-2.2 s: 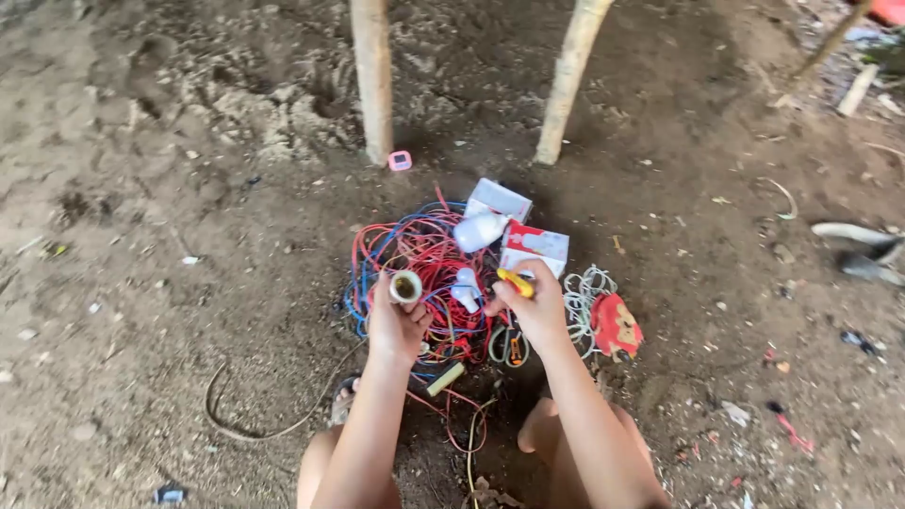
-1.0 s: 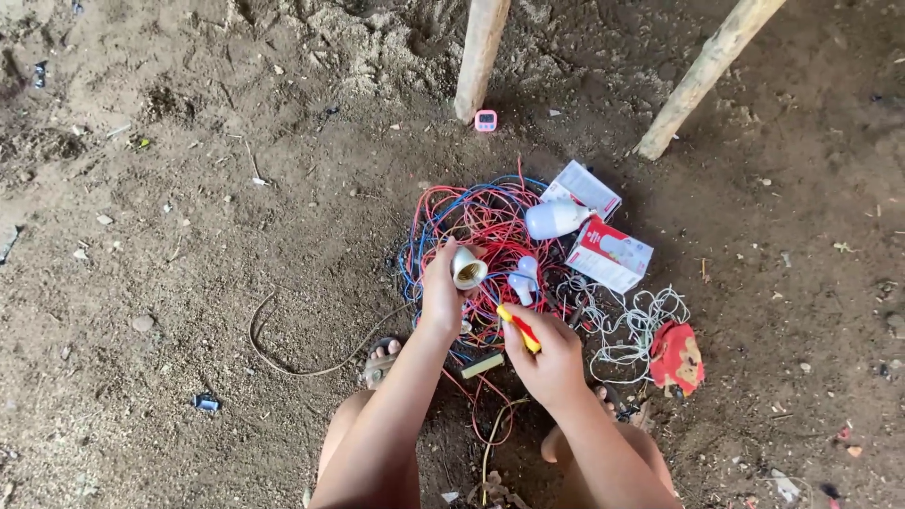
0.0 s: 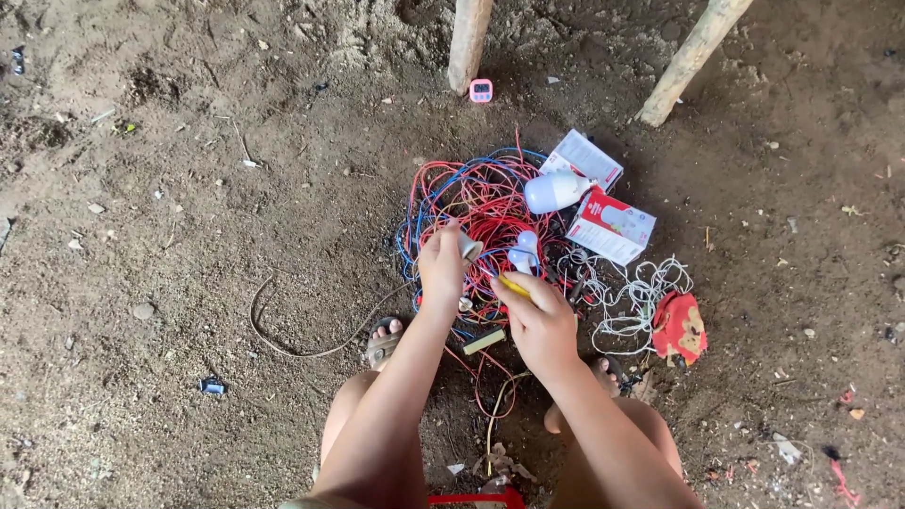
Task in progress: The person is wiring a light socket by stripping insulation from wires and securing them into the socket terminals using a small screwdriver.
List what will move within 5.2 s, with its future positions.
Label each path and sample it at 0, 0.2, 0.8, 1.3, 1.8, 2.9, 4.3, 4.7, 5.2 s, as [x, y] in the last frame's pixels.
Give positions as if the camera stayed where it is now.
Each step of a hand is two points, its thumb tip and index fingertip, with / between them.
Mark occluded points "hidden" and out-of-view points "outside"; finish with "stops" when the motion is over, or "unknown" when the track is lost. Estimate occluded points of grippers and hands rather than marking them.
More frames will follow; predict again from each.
yellow and red screwdriver: [511, 284] [503, 286] [500, 289] [506, 293] [501, 295] [520, 288] [531, 277] stops
left hand: [453, 225]/[467, 247] [447, 222]/[461, 246] [451, 219]/[467, 244] [448, 221]/[460, 246] [442, 224]/[459, 236] [450, 219]/[464, 255] [459, 232]/[476, 256] stops
right hand: [511, 291]/[492, 278] [491, 297]/[501, 266] [505, 300]/[500, 284] [514, 304]/[503, 279] [503, 306]/[494, 283] [521, 297]/[524, 282] [534, 284]/[530, 268] [533, 279]/[531, 256] [525, 283]/[525, 269]

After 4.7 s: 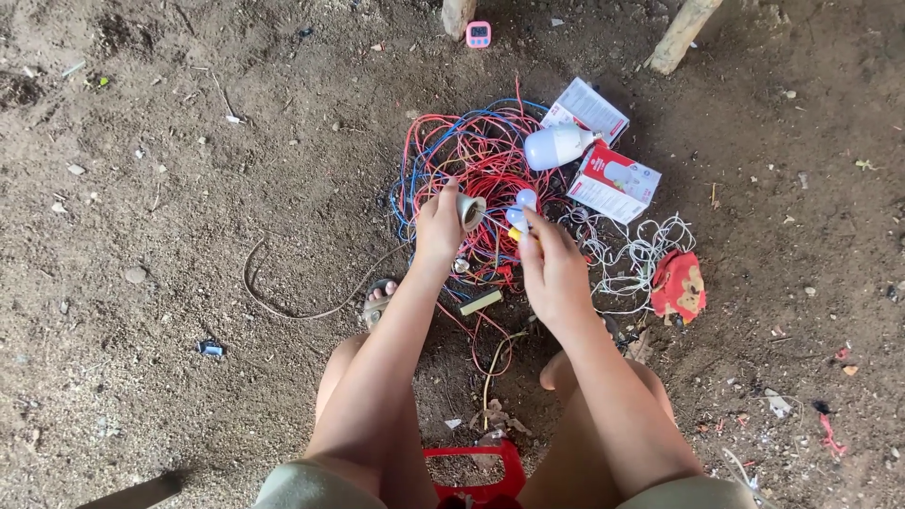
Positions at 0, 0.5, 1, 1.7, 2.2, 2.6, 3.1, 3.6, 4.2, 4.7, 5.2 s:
yellow and red screwdriver: [515, 233] [520, 237] [515, 238] [506, 252] [510, 238] [519, 235] [518, 244] [524, 238] [535, 256] [521, 260] [507, 257]
left hand: [454, 184]/[474, 214] [453, 184]/[472, 213] [451, 178]/[462, 215] [453, 183]/[462, 216] [447, 182]/[458, 215] [453, 185]/[464, 214] [461, 192]/[468, 222] [457, 186]/[468, 217] [445, 183]/[455, 215] [459, 182]/[464, 216] [455, 186]/[464, 213]
right hand: [526, 235]/[524, 211] [517, 240]/[517, 224] [535, 239]/[521, 226] [509, 255]/[493, 255] [527, 244]/[519, 225] [524, 241]/[521, 225] [525, 249]/[521, 228] [527, 240]/[529, 221] [526, 256]/[537, 246] [515, 264]/[517, 247] [504, 256]/[503, 246]

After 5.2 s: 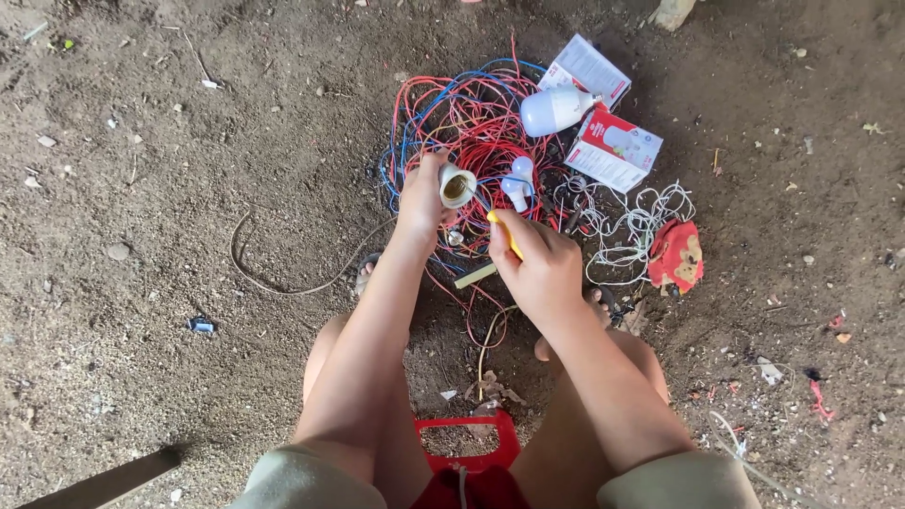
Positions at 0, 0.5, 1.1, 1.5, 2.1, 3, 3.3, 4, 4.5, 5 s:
yellow and red screwdriver: [501, 228] [512, 225] [512, 226] [515, 226] [511, 228] [512, 226] [509, 220] stops
right hand: [498, 226]/[495, 216] [510, 226]/[507, 214] [509, 229]/[506, 214] [513, 227]/[510, 214] [509, 227]/[506, 218] [506, 226]/[508, 212] [509, 223]/[506, 211] [513, 219]/[505, 206] [507, 225]/[501, 212] [510, 211]/[495, 222]

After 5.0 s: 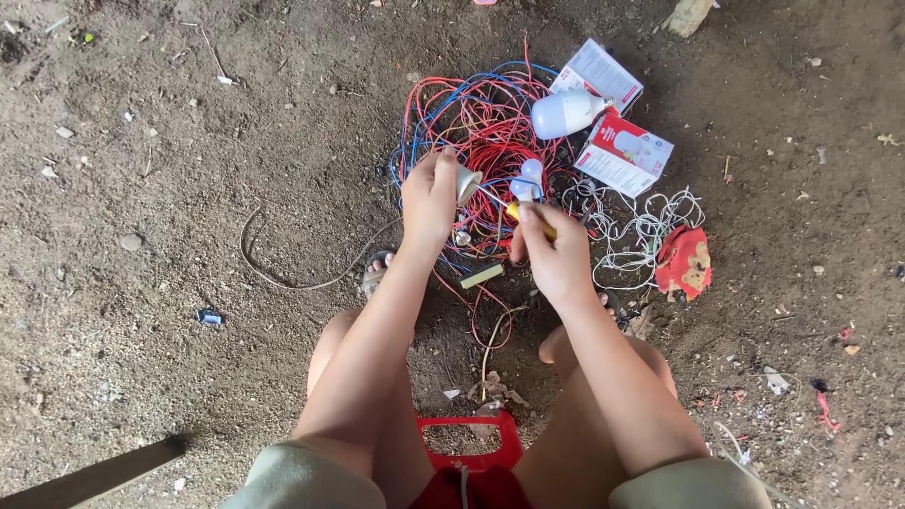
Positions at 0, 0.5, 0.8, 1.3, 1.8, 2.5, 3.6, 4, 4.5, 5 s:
yellow and red screwdriver: [518, 213] [500, 207] [510, 211] [524, 212] [514, 216] [521, 221] [530, 210] [537, 212] [525, 212] [528, 217]
right hand: [522, 212]/[506, 222] [505, 215]/[496, 206] [522, 205]/[515, 193] [516, 208]/[521, 188] [523, 201]/[518, 194] [536, 196]/[519, 202] [564, 203]/[544, 187] [526, 213]/[536, 187] [538, 209]/[523, 202] [526, 214]/[522, 201]

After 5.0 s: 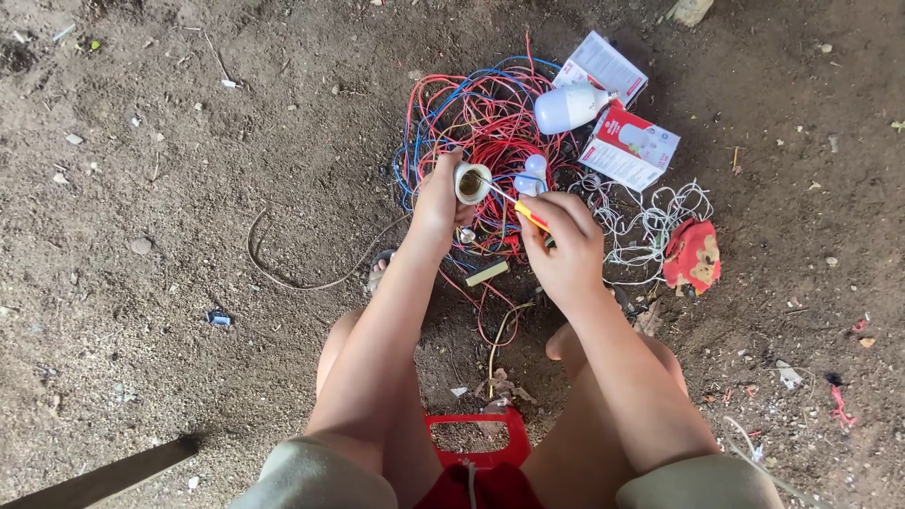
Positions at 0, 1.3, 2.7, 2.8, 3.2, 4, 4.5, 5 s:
white light bulb socket: [472, 182] [449, 176] [470, 183] [469, 183] [465, 180] [466, 180] [467, 185] [472, 185]
yellow and red screwdriver: [527, 213] [581, 228] [518, 241] [518, 240] [511, 231] [507, 227] [492, 230] [507, 222]
left hand: [459, 155]/[471, 186] [440, 138]/[465, 167] [459, 146]/[478, 172] [458, 146]/[477, 171] [449, 140]/[469, 168] [450, 146]/[461, 177] [451, 153]/[464, 179] [455, 155]/[468, 179]
right hand: [525, 211]/[521, 197] [577, 213]/[574, 208] [510, 228]/[511, 232] [510, 229]/[508, 230] [501, 226]/[508, 224] [496, 219]/[497, 209] [479, 229]/[485, 212] [514, 208]/[512, 199]

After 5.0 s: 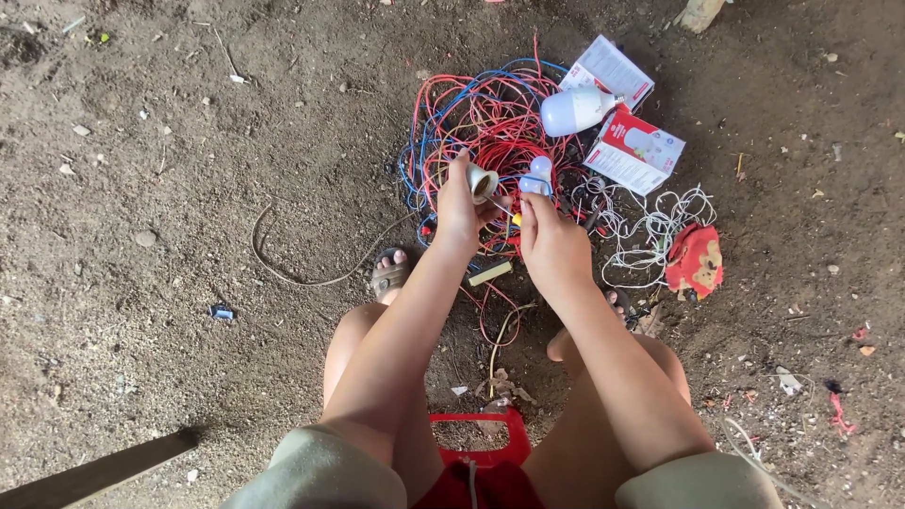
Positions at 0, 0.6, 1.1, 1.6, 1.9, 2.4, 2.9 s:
white light bulb socket: [482, 184] [482, 184] [485, 182] [484, 182] [476, 177] [463, 172] [463, 172]
yellow and red screwdriver: [516, 221] [524, 213] [522, 219] [528, 212] [534, 216] [721, 220] hidden
left hand: [466, 153]/[478, 177] [464, 154]/[481, 180] [466, 149]/[486, 174] [466, 152]/[487, 177] [455, 151]/[478, 173] [433, 144]/[471, 171] [445, 148]/[477, 172]
right hand: [524, 207]/[522, 198] [512, 209]/[520, 190] [530, 205]/[533, 194] [517, 214]/[525, 196] [523, 216]/[528, 204] [676, 208]/[687, 199] [626, 243]/[622, 229]

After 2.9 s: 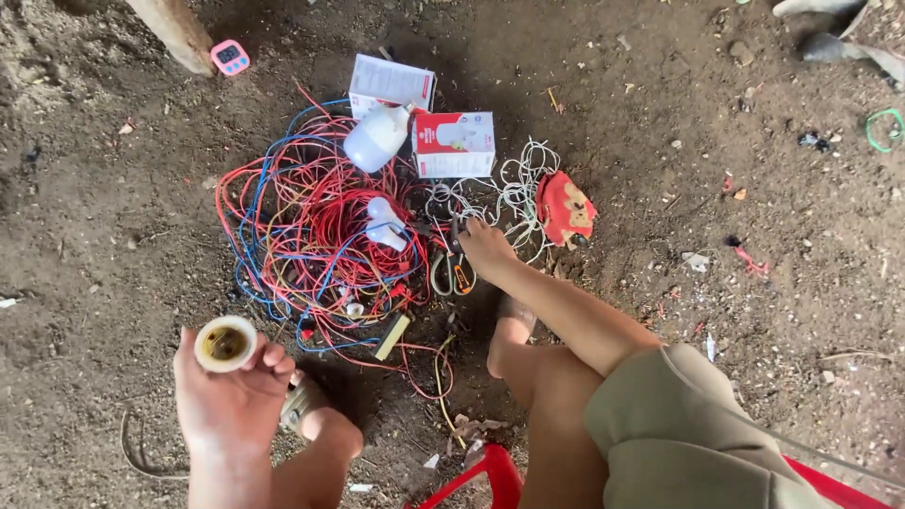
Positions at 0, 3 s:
white light bulb socket: [225, 344] [218, 317]
left hand: [188, 330]/[238, 336] [199, 296]/[253, 303]
right hand: [479, 253]/[469, 241] [458, 134]/[454, 134]

